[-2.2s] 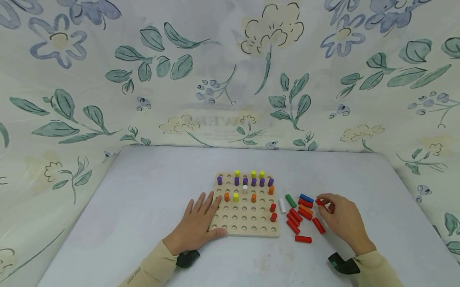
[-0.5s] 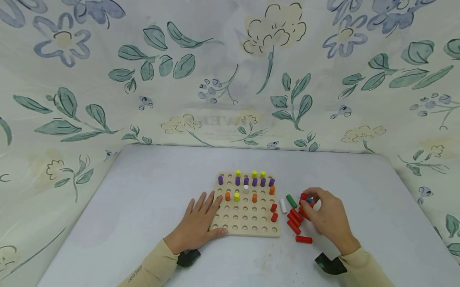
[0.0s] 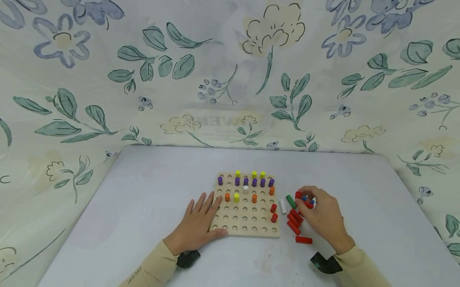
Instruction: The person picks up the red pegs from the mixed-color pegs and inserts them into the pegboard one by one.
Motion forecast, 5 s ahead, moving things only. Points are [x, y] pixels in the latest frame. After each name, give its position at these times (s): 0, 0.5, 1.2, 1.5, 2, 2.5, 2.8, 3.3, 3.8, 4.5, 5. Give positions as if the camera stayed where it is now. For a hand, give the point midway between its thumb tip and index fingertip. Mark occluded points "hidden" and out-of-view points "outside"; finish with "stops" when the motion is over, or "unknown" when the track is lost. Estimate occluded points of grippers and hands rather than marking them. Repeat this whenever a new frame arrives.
red peg: [298, 196] [290, 197] [279, 200] [277, 201] [271, 202] [267, 202] [266, 203] [265, 205] stops
right hand: [284, 197] [276, 197] [266, 200] [264, 201] [258, 201] [254, 202] [253, 203] [252, 206] [251, 208] [256, 203] [264, 203]

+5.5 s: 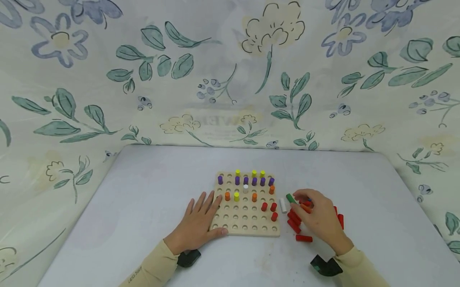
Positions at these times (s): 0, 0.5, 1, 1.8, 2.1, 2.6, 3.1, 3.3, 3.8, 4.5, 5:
right hand: [279, 200] [291, 200] [304, 199] [322, 201] [323, 203] [322, 207] [321, 209] [321, 210] [321, 212] [322, 210] [324, 204]

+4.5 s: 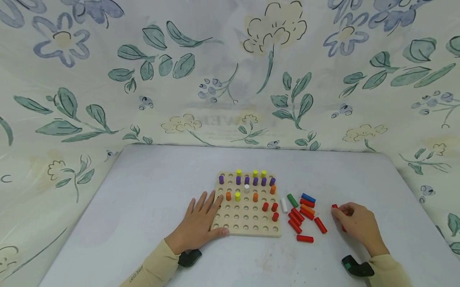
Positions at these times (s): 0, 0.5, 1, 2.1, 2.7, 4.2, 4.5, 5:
red peg: [335, 208] [336, 204] [337, 201] [325, 201] [314, 198] [290, 200] [286, 200] [279, 202]
right hand: [323, 210] [326, 205] [325, 199] [311, 197] [301, 198] [277, 199] [273, 199] [265, 202]

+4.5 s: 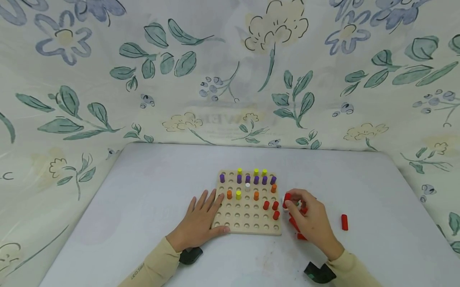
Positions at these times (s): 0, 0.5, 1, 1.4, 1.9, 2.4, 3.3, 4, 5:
red peg: [287, 199] [280, 200] [275, 204] [272, 206] [269, 211] [268, 213] stops
right hand: [274, 197] [266, 200] [261, 205] [258, 204] [255, 210] [254, 213] [253, 214] [257, 212] [285, 209]

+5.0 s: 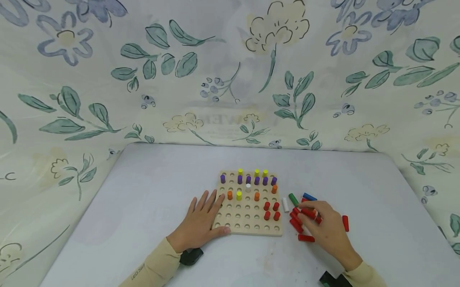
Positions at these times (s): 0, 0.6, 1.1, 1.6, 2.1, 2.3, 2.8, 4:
right hand: [286, 210] [305, 212] [320, 210] [330, 209] [333, 211] [334, 212] [333, 215] [331, 220]

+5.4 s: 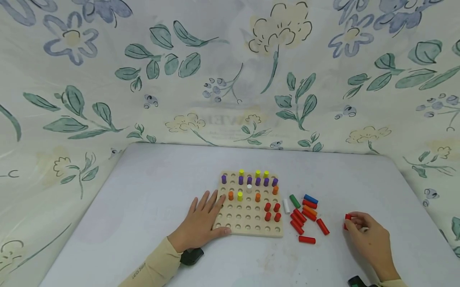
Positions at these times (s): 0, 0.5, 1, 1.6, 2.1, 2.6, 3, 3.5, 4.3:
red peg: [347, 221] [344, 218] [341, 214] [327, 205] [316, 201] [306, 199] [299, 197] [290, 197] [278, 197]
right hand: [336, 216] [331, 213] [327, 210] [313, 202] [303, 201] [293, 198] [286, 196] [278, 196] [264, 196]

